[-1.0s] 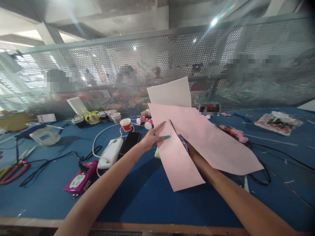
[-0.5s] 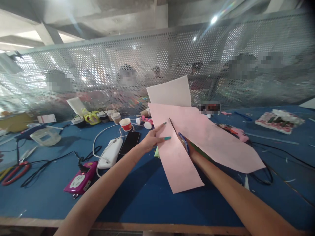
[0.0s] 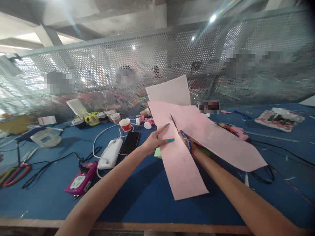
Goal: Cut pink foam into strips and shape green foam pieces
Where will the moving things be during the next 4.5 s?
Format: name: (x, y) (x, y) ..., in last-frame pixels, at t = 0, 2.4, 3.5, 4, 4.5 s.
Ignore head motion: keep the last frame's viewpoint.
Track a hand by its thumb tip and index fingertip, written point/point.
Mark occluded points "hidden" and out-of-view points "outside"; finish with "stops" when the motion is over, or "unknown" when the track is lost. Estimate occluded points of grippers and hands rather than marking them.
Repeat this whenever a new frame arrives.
large pink foam sheet: (209, 136) (200, 130) stops
pink foam strip: (178, 161) (177, 176) (178, 179) stops
left hand: (170, 141)/(168, 125) (164, 132)/(158, 113) (166, 133)/(156, 110) (165, 134)/(156, 111) (169, 136)/(158, 112)

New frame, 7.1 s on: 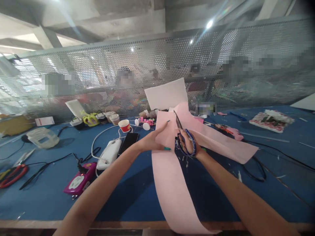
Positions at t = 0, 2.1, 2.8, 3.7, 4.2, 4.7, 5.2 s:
large pink foam sheet: (207, 134) (194, 147) (173, 114) (169, 103) (166, 68) (163, 79) (167, 82)
pink foam strip: (170, 180) (166, 152) stops
blue-handled scissors: (182, 133) (209, 140) (218, 124) (203, 134) (204, 130) (171, 172) (173, 166)
left hand: (169, 150)/(168, 123) (172, 146)/(185, 137) (148, 123)/(145, 120) (147, 102)/(154, 97) (150, 80)/(150, 82) (146, 85)/(147, 83) (149, 73)/(156, 71)
right hand: (180, 129)/(181, 139) (206, 128)/(205, 151) (210, 120)/(208, 131) (200, 135)/(206, 140) (203, 133)/(207, 135) (172, 180)/(170, 170) (176, 177)/(171, 167)

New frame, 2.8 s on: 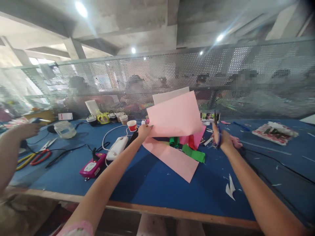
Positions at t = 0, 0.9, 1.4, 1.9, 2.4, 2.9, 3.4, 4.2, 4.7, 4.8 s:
large pink foam sheet: (175, 116) (170, 108) (171, 80) (169, 87) (172, 90) (171, 96) (169, 98) (168, 104) (167, 114) (167, 116)
blue-handled scissors: (217, 129) (204, 139) (204, 135) (170, 169) (172, 166) (171, 164) (173, 161) (172, 163) (173, 167) (173, 167)
left hand: (154, 124)/(151, 121) (154, 105)/(160, 101) (158, 86)/(158, 88) (155, 90)/(156, 89) (158, 80)/(164, 80) (162, 89)/(163, 82) (164, 110)/(172, 106) (164, 113)/(168, 112) unknown
right hand: (209, 125)/(208, 135) (200, 139)/(206, 144) (203, 137)/(207, 140) (170, 174)/(169, 166) (174, 173)/(170, 164) (173, 172)/(169, 163) (171, 166)/(168, 165) (171, 168)/(169, 164) (174, 171)/(172, 164) (174, 171)/(172, 164)

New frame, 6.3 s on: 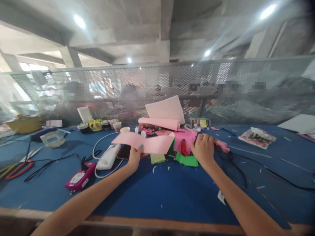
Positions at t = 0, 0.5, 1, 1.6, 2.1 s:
pink foam strip: (143, 142) (127, 129) (160, 159) (183, 192) (182, 178)
blue-handled scissors: (198, 139) (201, 153) (201, 153) (201, 153) hidden
dark green folded foam piece: (172, 146) (171, 139) (180, 136) (178, 140) (175, 136)
bright green foam piece: (187, 159) (194, 158) (192, 142) (189, 123) hidden
hot pink foam sheet: (183, 140) (183, 140) (176, 140) (172, 141) (172, 141)
left hand: (144, 143)/(141, 141) (135, 137)/(131, 132) (147, 146)/(149, 145) (158, 171)/(171, 165) (160, 166)/(161, 150)
right hand: (193, 142)/(198, 138) (169, 158)/(168, 149) (181, 150)/(181, 147) (187, 123)/(186, 119) (171, 142)/(175, 131)

